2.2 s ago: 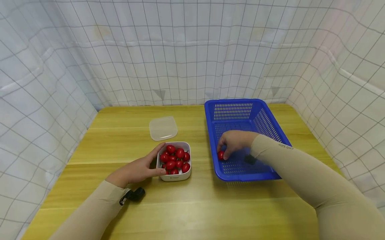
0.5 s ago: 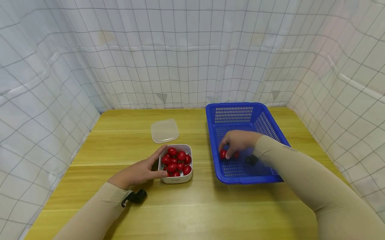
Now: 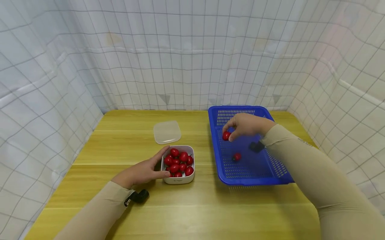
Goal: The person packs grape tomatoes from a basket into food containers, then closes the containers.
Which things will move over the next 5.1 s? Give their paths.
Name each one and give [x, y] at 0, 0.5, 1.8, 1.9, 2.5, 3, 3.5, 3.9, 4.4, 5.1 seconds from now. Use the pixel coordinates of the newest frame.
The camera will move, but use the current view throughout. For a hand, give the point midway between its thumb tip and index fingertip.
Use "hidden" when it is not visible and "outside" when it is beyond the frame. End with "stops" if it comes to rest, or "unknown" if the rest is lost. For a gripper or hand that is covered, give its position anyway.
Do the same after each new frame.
red grape tomato: [226, 136] [220, 121] [192, 125] [188, 127] [179, 135] [177, 143] [176, 158] stops
right hand: [220, 138] [214, 124] [186, 128] [182, 130] [173, 137] [170, 138] [208, 135] [231, 155] [227, 156] [227, 157]

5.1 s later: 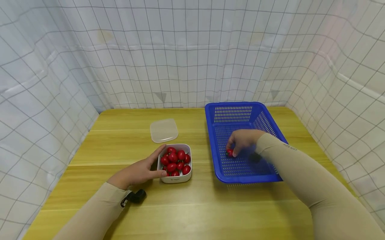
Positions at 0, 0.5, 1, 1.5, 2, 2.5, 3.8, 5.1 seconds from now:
red grape tomato with green stem: [230, 153] [230, 152] [230, 153] [230, 152] [230, 142] [224, 124] [177, 130] [173, 136]
right hand: [225, 155] [224, 155] [225, 155] [225, 155] [224, 144] [217, 127] [171, 134] [166, 139]

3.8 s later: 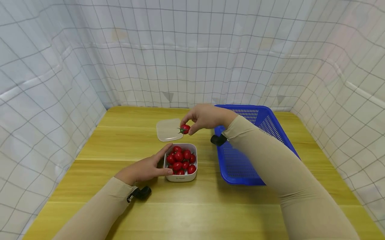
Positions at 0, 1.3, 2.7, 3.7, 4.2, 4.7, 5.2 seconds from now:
red grape tomato with green stem: [185, 129] [180, 135] [192, 164] stops
right hand: [179, 132] [174, 137] [173, 136] [169, 121] [168, 121] [172, 128] [174, 129]

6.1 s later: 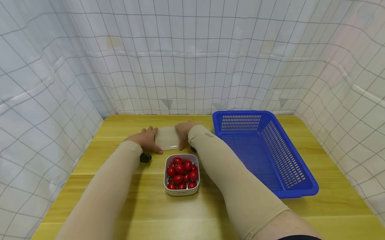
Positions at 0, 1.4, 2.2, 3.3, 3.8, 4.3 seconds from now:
translucent square plastic lid: [168, 138] [168, 122] [167, 127] [174, 147] [175, 155] [176, 156]
left hand: [155, 140] [155, 125] [153, 127] [164, 139] [166, 153] [165, 155]
right hand: [172, 140] [171, 122] [173, 128] [177, 137] [178, 151] [177, 158]

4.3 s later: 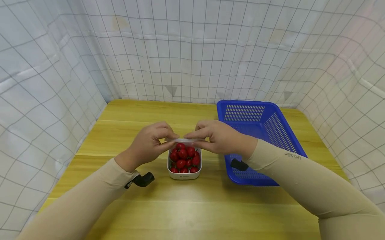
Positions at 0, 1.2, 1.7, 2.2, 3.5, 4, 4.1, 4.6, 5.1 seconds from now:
translucent square plastic lid: [183, 141] [185, 151] [186, 154] [185, 155] [182, 158] stops
white square food container: [184, 161] [184, 161] [184, 161] [184, 161] [179, 166] stops
left hand: [171, 141] [173, 163] [173, 170] [177, 159] [173, 157] [168, 155] [167, 155] stops
right hand: [183, 144] [189, 157] [190, 160] [186, 159] [184, 157] stops

